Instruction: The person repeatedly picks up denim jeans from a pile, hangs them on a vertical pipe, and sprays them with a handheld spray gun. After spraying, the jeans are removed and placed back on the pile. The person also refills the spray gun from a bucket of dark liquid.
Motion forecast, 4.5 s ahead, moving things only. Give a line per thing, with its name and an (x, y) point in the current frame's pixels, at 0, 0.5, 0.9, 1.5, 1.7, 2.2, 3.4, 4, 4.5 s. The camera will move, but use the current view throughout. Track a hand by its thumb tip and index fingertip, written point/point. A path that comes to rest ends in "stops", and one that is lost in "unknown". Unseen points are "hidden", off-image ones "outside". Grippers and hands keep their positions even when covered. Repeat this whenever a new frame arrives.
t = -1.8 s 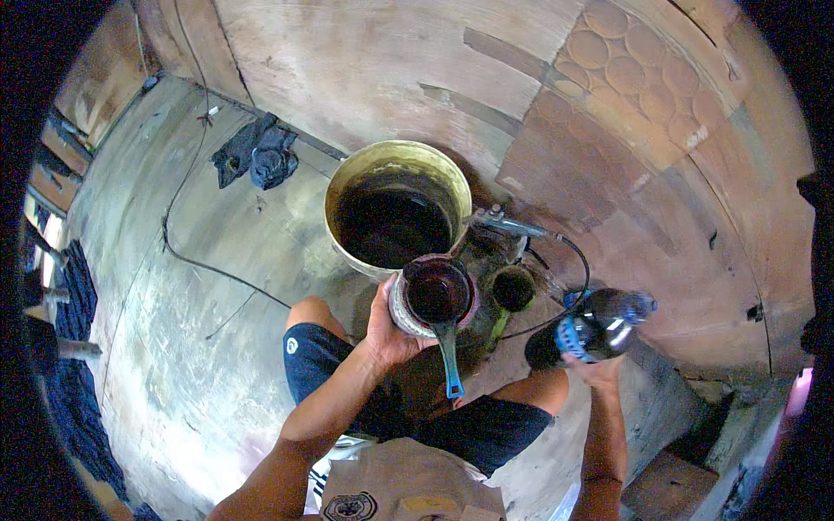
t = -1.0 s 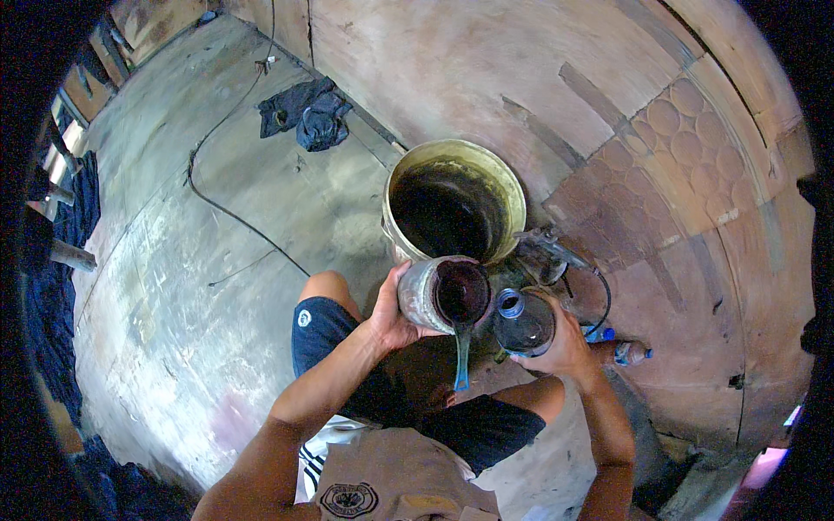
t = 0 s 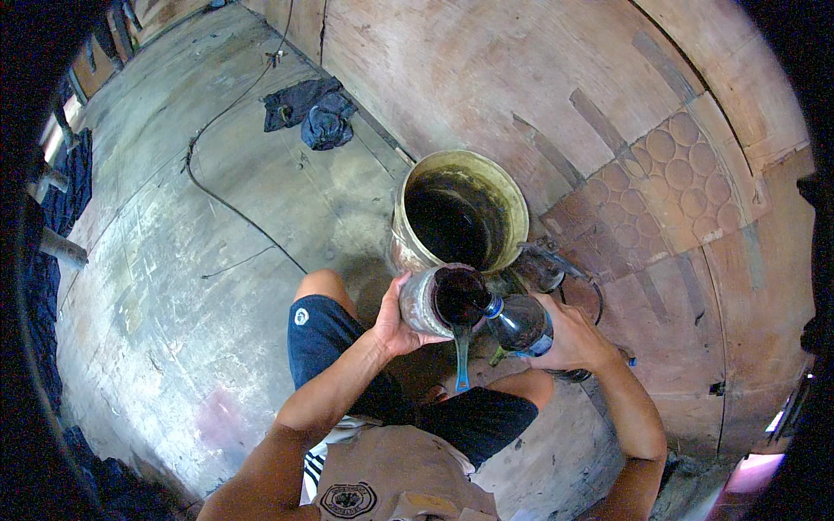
left hand: (407, 270)/(447, 277) (405, 270)/(444, 277) (405, 271)/(443, 279) (407, 273)/(446, 281) (408, 274)/(446, 281) (413, 275)/(449, 283) (419, 279)/(455, 286) stops
right hand: (528, 359)/(530, 295) (526, 356)/(529, 295) (528, 357)/(528, 298) (527, 357)/(530, 299) (530, 357)/(531, 300) (532, 356)/(533, 299) (538, 360)/(538, 302) (540, 361)/(539, 303) (545, 359)/(540, 306)

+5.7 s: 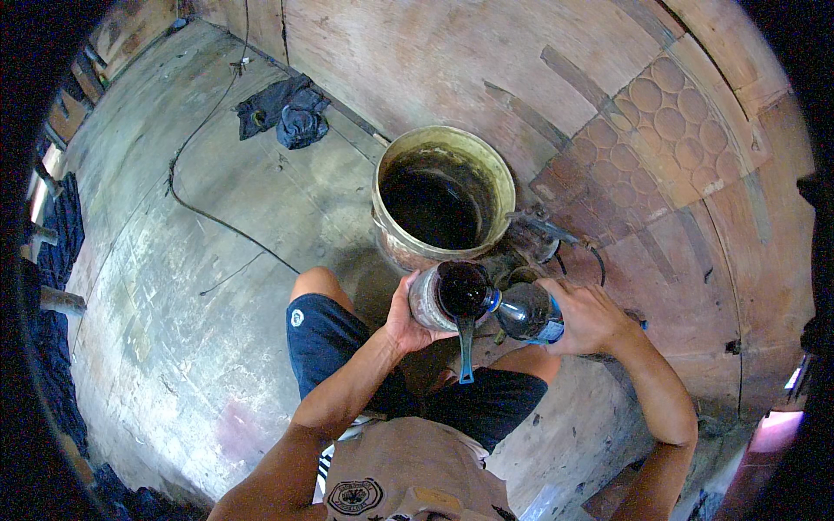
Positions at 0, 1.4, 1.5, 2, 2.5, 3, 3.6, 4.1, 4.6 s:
metal spray gun cup: (440, 297) (465, 300) (467, 304) (441, 317) hidden hidden (434, 311) stops
blue-handled strainer: (463, 298) (460, 300) (459, 306) (427, 324) hidden hidden (418, 313) (418, 320) (424, 316)
large plastic bottle of dark liquid: (536, 314) (656, 344) (648, 349) (588, 325) (564, 334) stops
blue bottle cap: hidden hidden hidden (514, 391) (514, 391) (508, 392) (616, 336) (604, 331) (594, 333)
left hand: (414, 268)/(455, 272) (441, 266)/(489, 281) (442, 269)/(491, 284) (429, 286)/(469, 297) unknown
right hand: (547, 343)/(540, 281) (632, 352)/(664, 336) (627, 352)/(659, 344) (563, 324)/(590, 328) (542, 347)/(562, 346) (495, 389)/(504, 386) (594, 346)/(603, 340) (589, 337)/(593, 333) (584, 339)/(591, 332)

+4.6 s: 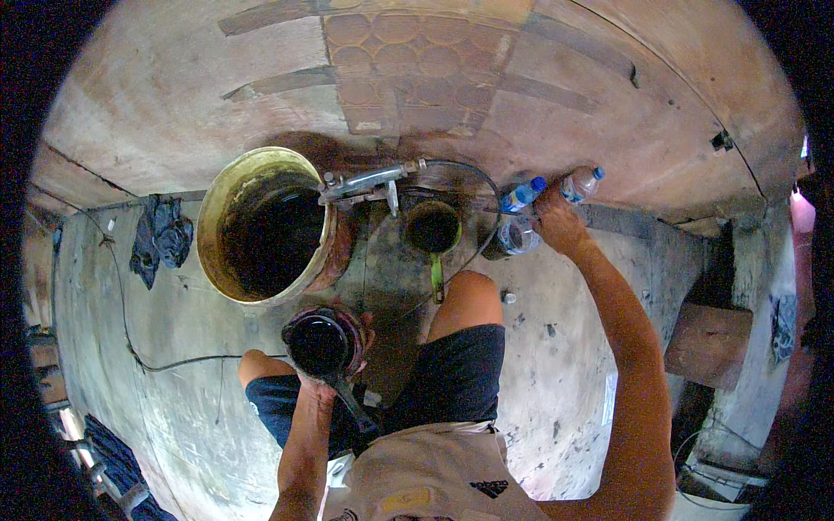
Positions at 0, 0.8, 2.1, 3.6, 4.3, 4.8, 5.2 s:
metal spray gun cup: (326, 341) (353, 326) (355, 306) (343, 342) (343, 300) (347, 303) (340, 313)
blue-handled strainer: (322, 354) (360, 330) (356, 313) hidden hidden hidden hidden
metal spray gun with hose: (369, 185) (369, 185) (369, 185) (363, 183) (332, 121) (312, 272) (311, 270)
left hand: (286, 327)/(335, 304) (308, 307)/(358, 292) (313, 292)/(356, 273) (300, 331)/(336, 310) (301, 304)/(333, 279) (301, 296)/(345, 271) (295, 308)/(336, 283)
right hand: (539, 229)/(543, 215) (391, 393)/(389, 379) (395, 374)/(397, 364) (373, 191)/(362, 178) (361, 143)/(372, 120) (341, 297)/(334, 275) (342, 300)/(344, 286)

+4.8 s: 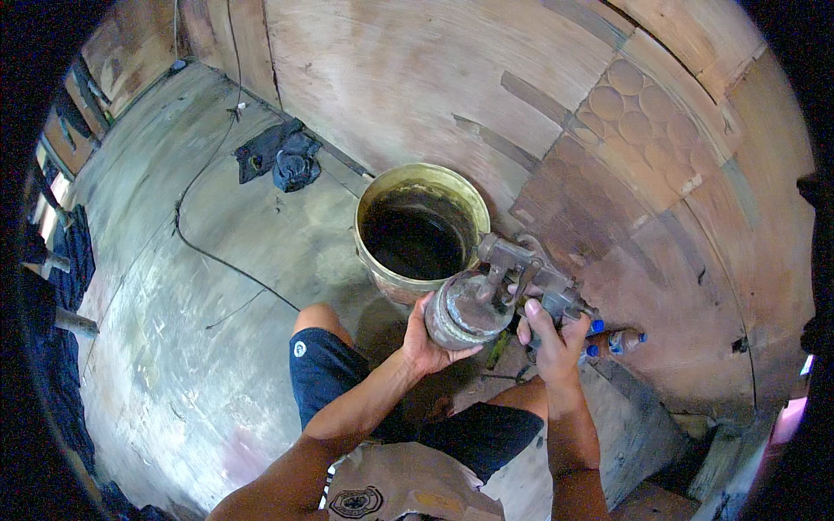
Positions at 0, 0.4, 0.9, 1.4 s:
metal spray gun with hose: (524, 279) (523, 278) (514, 286) (528, 330)
right hand: (527, 303)/(527, 290) (526, 306)/(528, 299) (526, 315)/(529, 310) (524, 362)/(512, 329)

